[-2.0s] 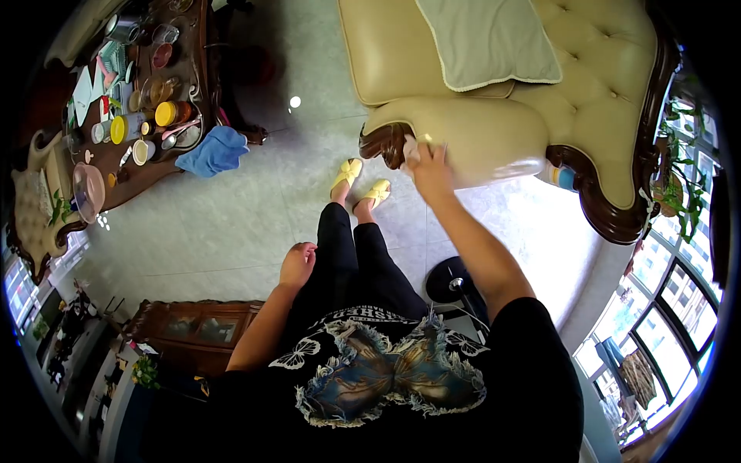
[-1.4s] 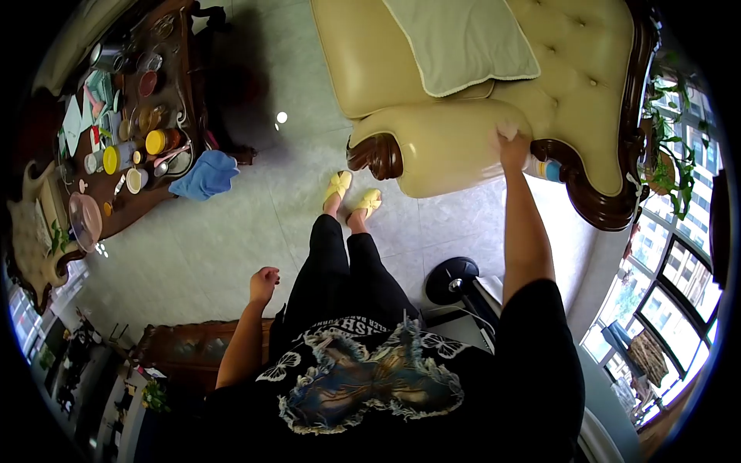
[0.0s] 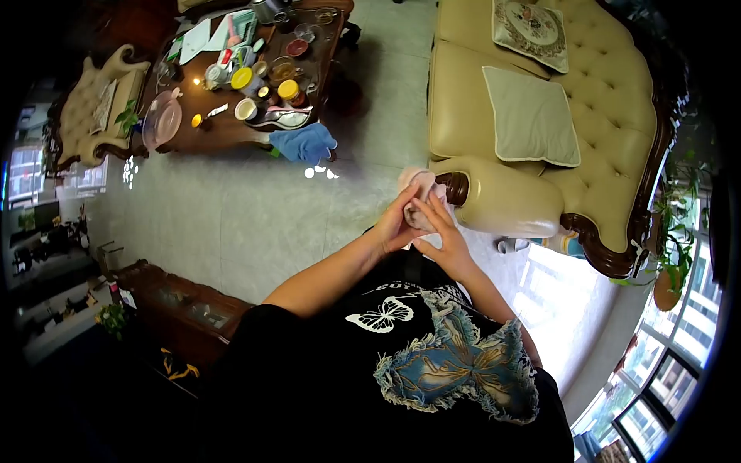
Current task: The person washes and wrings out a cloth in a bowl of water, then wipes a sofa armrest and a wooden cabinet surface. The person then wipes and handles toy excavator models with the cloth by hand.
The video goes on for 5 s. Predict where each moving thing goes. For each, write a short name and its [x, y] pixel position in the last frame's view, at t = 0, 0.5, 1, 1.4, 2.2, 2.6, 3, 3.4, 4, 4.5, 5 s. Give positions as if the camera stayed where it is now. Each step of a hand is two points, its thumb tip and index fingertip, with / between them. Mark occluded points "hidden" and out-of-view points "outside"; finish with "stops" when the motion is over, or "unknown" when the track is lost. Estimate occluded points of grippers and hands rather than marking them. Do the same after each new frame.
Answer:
pink cloth: [421, 194] [420, 249] [217, 260] [186, 256] [176, 216] [187, 200] [207, 188] [265, 178] [340, 201] [384, 184] [346, 202]
blue cloth: [304, 144] [304, 144] [304, 144] [304, 144] [301, 142] [301, 185] [370, 232] [548, 237] [564, 213] [492, 200] [567, 189]
left hand: [408, 182]/[434, 184] [366, 259]/[387, 248] [193, 260]/[205, 242] [170, 247]/[179, 239] [165, 201]/[174, 202] [184, 187]/[188, 193] [208, 171]/[210, 176] [269, 161]/[263, 168] [348, 190]/[335, 187] [393, 173]/[381, 167] [354, 196]/[336, 191]
right hand: [420, 236]/[427, 200] [391, 281]/[348, 256] [312, 245]/[312, 232] [306, 216]/[308, 201] [299, 149]/[320, 133] [306, 190]/[323, 177] [380, 240]/[402, 239] [557, 251]/[574, 254] [551, 205]/[562, 207] [467, 209]/[466, 194] [553, 183]/[555, 177]

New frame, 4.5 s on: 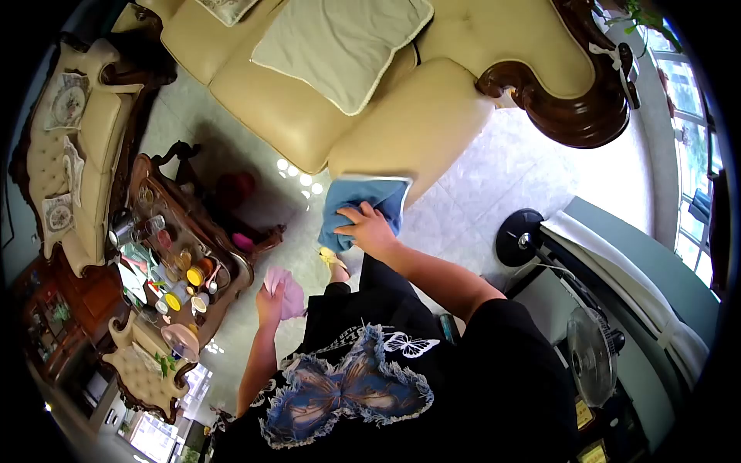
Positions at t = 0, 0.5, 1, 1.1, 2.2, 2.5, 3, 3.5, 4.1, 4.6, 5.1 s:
pink cloth: [287, 294] [286, 323] [284, 315] [284, 317] [266, 379] [278, 400] [277, 402] [251, 404] [206, 409] [208, 412] [212, 422]
blue cloth: [361, 207] [438, 65] [376, 169] [440, 117] [281, 298] [251, 332] [221, 332] [191, 333] stops
left hand: [281, 283]/[274, 281] [285, 318]/[276, 321] [279, 309]/[273, 312] [279, 309]/[273, 313] [257, 380]/[259, 376] [270, 403]/[271, 399] [269, 405]/[273, 401] [246, 408]/[252, 404] [205, 411]/[210, 402] [214, 421]/[214, 416] [214, 434]/[212, 429]
right hand: [355, 236]/[339, 229] [416, 74]/[413, 65] [392, 197]/[377, 194] [457, 148]/[441, 135] [272, 314]/[262, 297] [242, 347]/[232, 335] [213, 347]/[206, 334] [206, 357]/[192, 354] [213, 417]/[200, 408] [195, 404]/[196, 401] [200, 411]/[201, 406]

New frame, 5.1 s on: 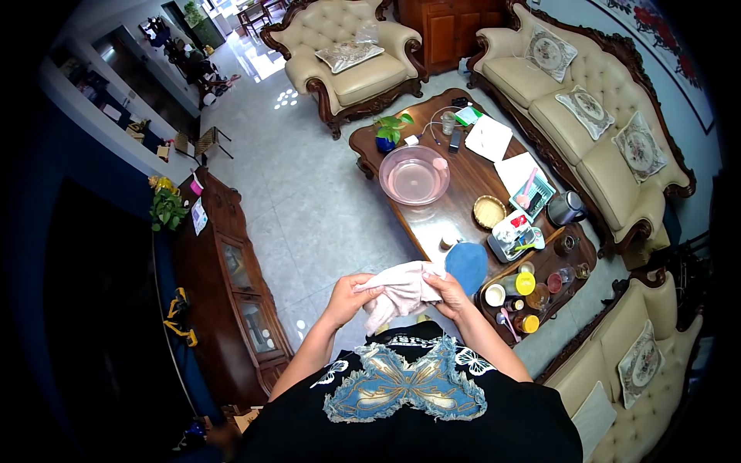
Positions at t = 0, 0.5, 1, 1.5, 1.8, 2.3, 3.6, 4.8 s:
pink cloth: [399, 292] [380, 296] [364, 291] [344, 283] [360, 278] [336, 279] [295, 294] [314, 315]
left hand: [381, 290]/[385, 285] [387, 298]/[386, 294] [346, 301]/[342, 290] [315, 267]/[330, 266] [319, 256]/[360, 258] [305, 286]/[309, 274] [260, 320]/[263, 309] [266, 325]/[272, 319]
right hand: [424, 276]/[418, 266] [386, 316]/[375, 266] [391, 301]/[381, 285] [375, 276]/[367, 266] [383, 259]/[374, 253] [368, 267]/[364, 263] [333, 247]/[332, 250] [348, 275]/[354, 276]

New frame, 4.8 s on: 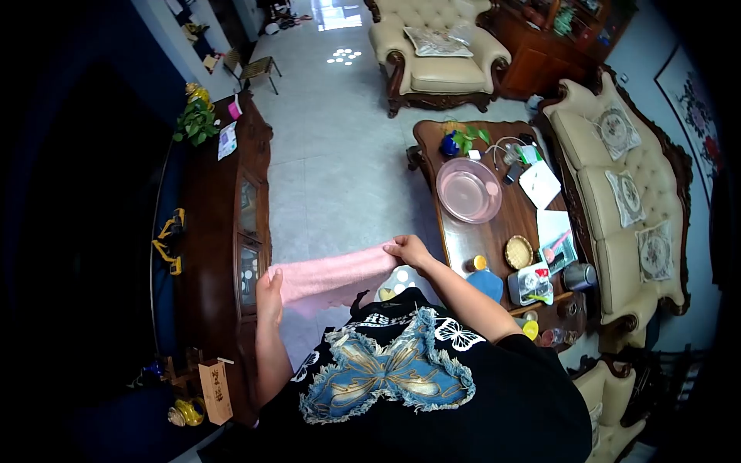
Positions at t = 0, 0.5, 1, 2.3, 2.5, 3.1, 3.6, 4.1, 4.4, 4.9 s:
pink cloth: [333, 278] [331, 267] [324, 273] [342, 206] [362, 221] [352, 241] [304, 281] [312, 280] [248, 279] [210, 282]
left hand: [279, 270]/[286, 266] [291, 287]/[286, 274] [280, 295]/[279, 286] [382, 248]/[366, 215] [364, 269]/[356, 240] [332, 261]/[338, 259] [295, 289]/[297, 281] [297, 289]/[299, 283] [248, 294]/[241, 292] [285, 313]/[276, 319]
right hand: [383, 251]/[387, 254] [373, 259]/[367, 231] [378, 244]/[369, 237] [355, 212]/[345, 201] [375, 212]/[363, 202] [371, 202]/[355, 207] [306, 266]/[307, 266] [307, 270]/[303, 267] [253, 268]/[238, 257] [239, 272]/[212, 267]

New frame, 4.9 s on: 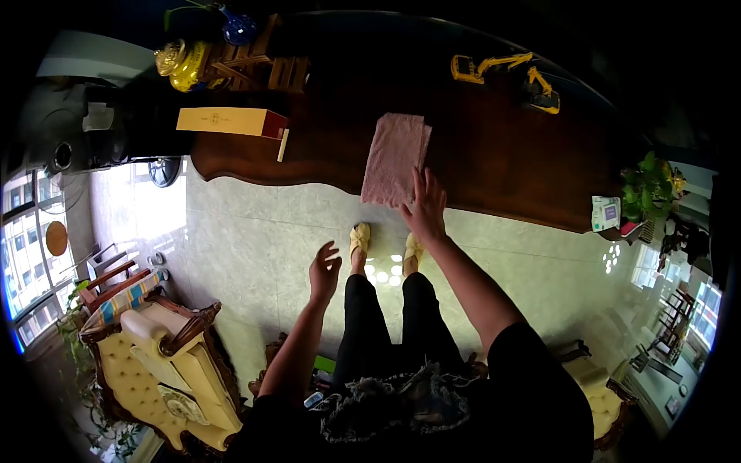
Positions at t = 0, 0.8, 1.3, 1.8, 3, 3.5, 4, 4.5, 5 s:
pink cloth: [395, 157] [510, 178] [483, 179] [452, 140] [540, 172] [541, 180] [532, 181] [411, 135] [446, 87]
yellow toy excavator: [477, 67] [477, 67] [477, 67] [477, 67] [477, 67] [489, 71] [482, 85] [408, 99] [398, 105]
left hand: [339, 260]/[332, 243] [358, 222]/[360, 216] [331, 159]/[320, 142] [327, 152]/[319, 134] [486, 107]/[479, 89] [503, 65]/[501, 58] [489, 74]/[490, 69] [409, 86]/[412, 77] [397, 92]/[399, 85]
right hand: [402, 206]/[416, 169] [490, 179]/[499, 162] [453, 183]/[472, 171] [431, 144]/[434, 122] [527, 178]/[535, 157] [528, 182]/[537, 162] [518, 181]/[529, 163] [390, 139]/[384, 119] [428, 85]/[433, 66]

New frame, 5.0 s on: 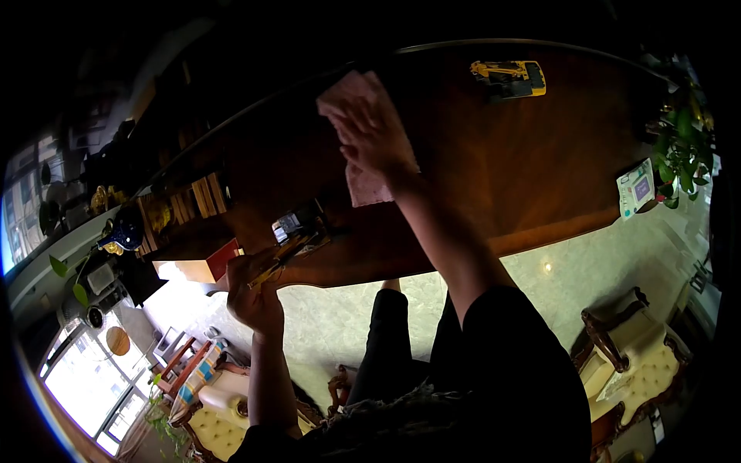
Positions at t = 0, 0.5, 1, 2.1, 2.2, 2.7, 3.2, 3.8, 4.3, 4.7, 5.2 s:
pink cloth: [367, 134] [456, 148] [546, 199] [555, 199] [556, 198] [557, 198] [557, 199] [547, 199] [477, 119] [570, 107] [522, 154]
yellow toy excavator: [298, 235] [334, 192] [377, 115] [405, 89] stops
yellow toy excavator: [514, 79] [514, 79] [514, 79] [514, 79] [514, 79] [519, 79] [514, 81] [491, 163] [433, 238] [446, 219] [458, 206]
left hand: [270, 264]/[266, 255] [314, 209]/[308, 209] [367, 117]/[362, 107] [409, 85]/[401, 70] [417, 94]/[411, 77] [520, 79]/[529, 60] [516, 79]/[513, 77] [486, 189]/[487, 169] [420, 277]/[420, 258] [432, 259]/[432, 239] [445, 240]/[449, 219]
right hand: [342, 147]/[336, 114] [436, 150]/[447, 115] [530, 200]/[543, 173] [538, 201]/[550, 175] [539, 201]/[551, 175] [541, 202]/[554, 175] [539, 204]/[555, 175] [528, 204]/[537, 175] [458, 123]/[452, 95] [558, 96]/[561, 74] [504, 149]/[516, 120]

